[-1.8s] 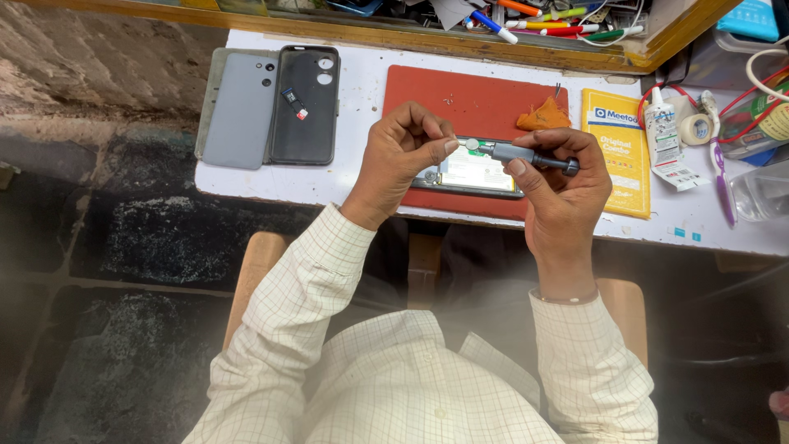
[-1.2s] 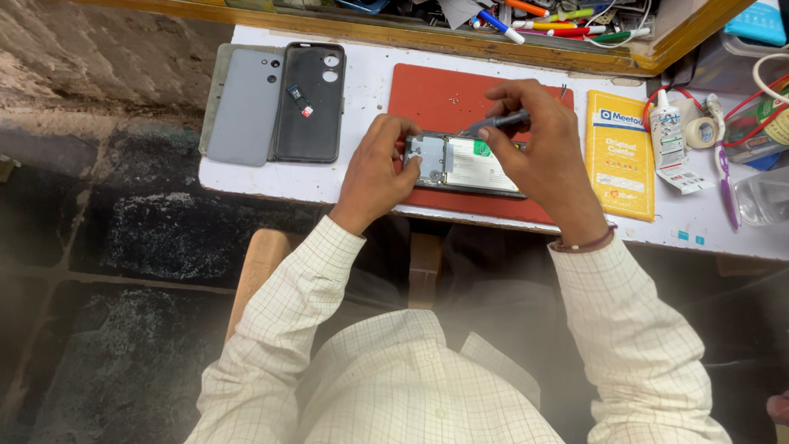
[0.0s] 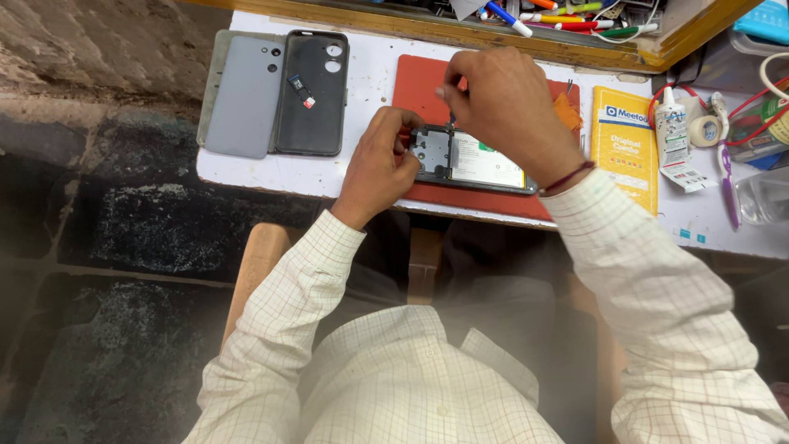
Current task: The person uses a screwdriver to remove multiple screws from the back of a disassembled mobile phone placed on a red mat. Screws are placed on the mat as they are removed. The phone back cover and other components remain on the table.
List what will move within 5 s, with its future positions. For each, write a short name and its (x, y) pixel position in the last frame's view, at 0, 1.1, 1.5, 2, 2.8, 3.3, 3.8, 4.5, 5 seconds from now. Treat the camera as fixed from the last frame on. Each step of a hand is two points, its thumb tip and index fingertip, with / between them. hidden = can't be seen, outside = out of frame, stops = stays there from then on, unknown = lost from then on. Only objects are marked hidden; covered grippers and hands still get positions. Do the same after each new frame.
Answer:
grey precision screwdriver: (454, 113) (456, 105) (466, 100) (461, 103) (586, 110) (642, 201) (612, 194) (609, 202) (566, 185)
left hand: (408, 154)/(416, 127) (399, 151)/(410, 125) (398, 149)/(410, 123) (399, 150)/(413, 125) (444, 95)/(438, 89) (459, 95)/(447, 97) (458, 94)/(446, 96) (452, 100)/(434, 96) (435, 115)/(423, 111)
right hand: (441, 98)/(453, 82) (442, 102)/(457, 87) (453, 109)/(451, 80) (449, 101)/(458, 85) (582, 105)/(607, 93) (648, 198)/(670, 197) (617, 189)/(643, 184) (615, 198)/(637, 194) (569, 187)/(592, 177)

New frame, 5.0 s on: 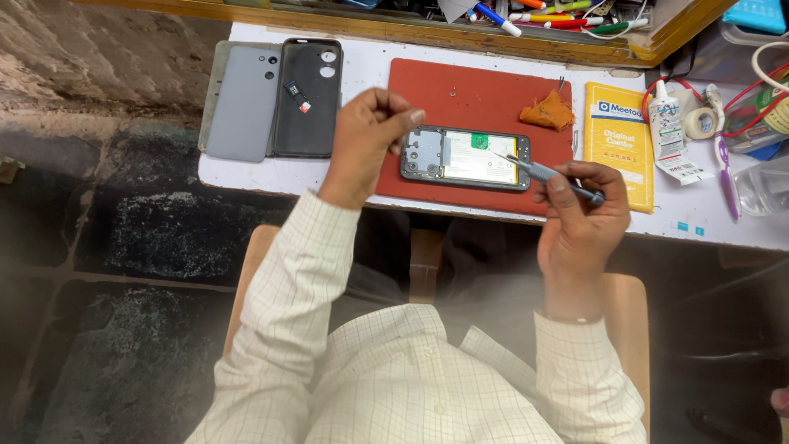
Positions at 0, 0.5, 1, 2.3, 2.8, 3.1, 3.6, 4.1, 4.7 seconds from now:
grey precision screwdriver: (552, 179) (498, 168) (493, 163) (494, 157) (490, 158) (490, 159) (490, 151) (444, 156) (435, 154)
left hand: (420, 114)/(409, 110) (429, 145)/(410, 126) (429, 145)/(409, 125) (429, 135)/(410, 121) (428, 139)/(412, 124) (430, 140)/(415, 125) (413, 169)/(404, 125) (411, 188)/(405, 124) (410, 189)/(406, 126)
right hand: (555, 180)/(578, 170) (494, 172)/(515, 158) (490, 167)/(508, 153) (489, 165)/(513, 148) (488, 163)/(506, 150) (482, 168)/(506, 152) (481, 161)/(498, 134) (440, 171)/(441, 145) (429, 167)/(426, 143)

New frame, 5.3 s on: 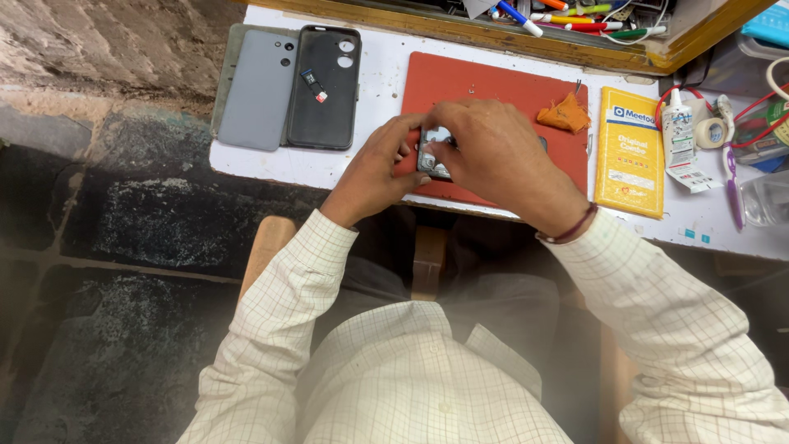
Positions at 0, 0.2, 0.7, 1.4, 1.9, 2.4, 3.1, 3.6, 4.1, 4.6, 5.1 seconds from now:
grey precision screwdriver: (446, 144) (441, 142) (444, 146) (443, 143) (448, 140) (446, 142) (472, 146) (620, 205) (609, 217) stops
left hand: (427, 182)/(428, 121) (426, 181)/(429, 120) (425, 182)/(426, 120) (427, 180)/(424, 117) (423, 183)/(424, 125) (425, 180)/(427, 122) (425, 158)/(422, 119) (474, 96)/(461, 90) (466, 91)/(453, 96) (465, 76)/(454, 81) (468, 89)/(457, 89)
right hand: (439, 149)/(435, 125) (432, 157)/(424, 124) (435, 159)/(421, 124) (430, 165)/(417, 121) (428, 156)/(425, 114) (434, 150)/(434, 126) (460, 149)/(470, 124) (622, 199)/(645, 191) (612, 209)/(632, 202) (610, 213)/(628, 205) (612, 216)/(632, 210)

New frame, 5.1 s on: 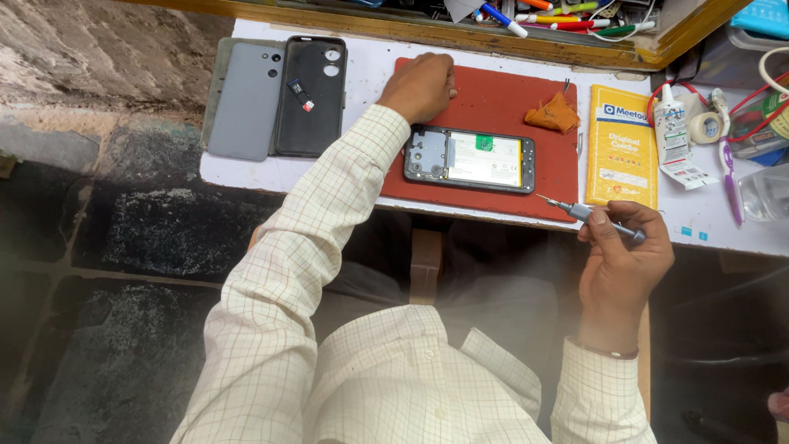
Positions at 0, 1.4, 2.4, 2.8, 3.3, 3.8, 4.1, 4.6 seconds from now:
grey precision screwdriver: (594, 218) (493, 154) (490, 149) (476, 137) (438, 129) (436, 127) (429, 126) (420, 123)
left hand: (452, 91)/(442, 91) (421, 138)/(403, 132) (421, 137)/(405, 129) (389, 121)/(386, 123) (377, 123)/(376, 125) (377, 123)/(376, 126) (380, 125)/(378, 125) (379, 144)/(383, 127)
right hand: (597, 213)/(616, 206) (483, 162)/(510, 144) (482, 155)/(507, 132) (464, 142)/(481, 109) (426, 141)/(430, 108) (423, 141)/(424, 111) (422, 138)/(415, 115) (406, 138)/(410, 110)

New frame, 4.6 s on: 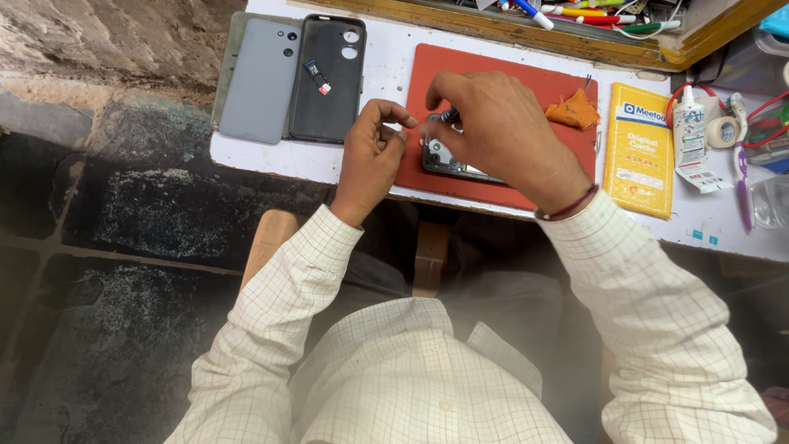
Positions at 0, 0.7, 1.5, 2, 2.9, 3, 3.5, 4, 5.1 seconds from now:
grey precision screwdriver: (449, 117) (443, 114) (443, 117) (443, 115) (639, 184) (641, 191) (615, 179) (528, 141) (507, 115)
left hand: (400, 136)/(406, 119) (395, 138)/(403, 120) (394, 139)/(402, 120) (406, 98)/(410, 90) (477, 83)/(467, 80) (479, 85)/(468, 84) (458, 78)/(451, 78) (454, 123)/(438, 113) (415, 113)/(409, 107)
right hand: (433, 132)/(439, 103) (429, 117)/(429, 96) (431, 123)/(429, 95) (430, 126)/(424, 84) (634, 179)/(668, 175) (637, 188)/(671, 184) (608, 177)/(641, 169) (521, 145)/(551, 125) (490, 119)/(512, 87)

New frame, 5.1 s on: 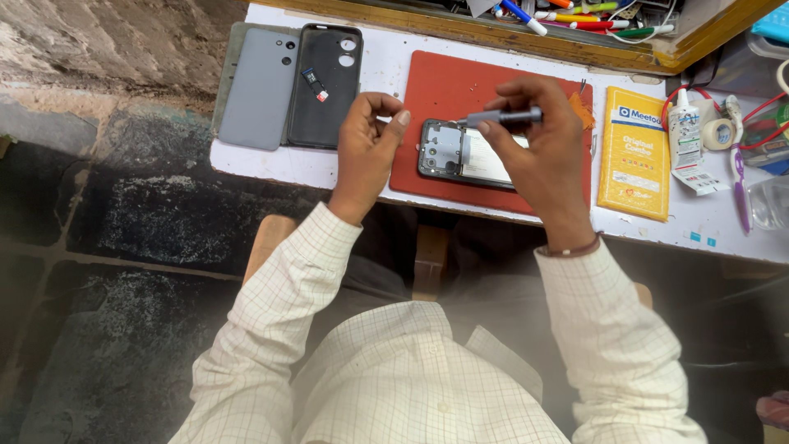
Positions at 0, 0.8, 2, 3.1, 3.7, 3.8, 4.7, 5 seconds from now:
grey precision screwdriver: (497, 117) (469, 97) (453, 92) (480, 112) (478, 119) stops
left hand: (407, 117)/(402, 111) (400, 123)/(397, 113) (407, 134)/(402, 113) (416, 127)/(422, 120) (421, 130)/(420, 128) stops
right hand: (481, 121)/(502, 89) (452, 109)/(462, 78) (442, 108)/(441, 75) (482, 109)/(493, 86) (474, 121)/(493, 92) (476, 121)/(494, 93) (473, 137)/(487, 112) (472, 132)/(487, 111)

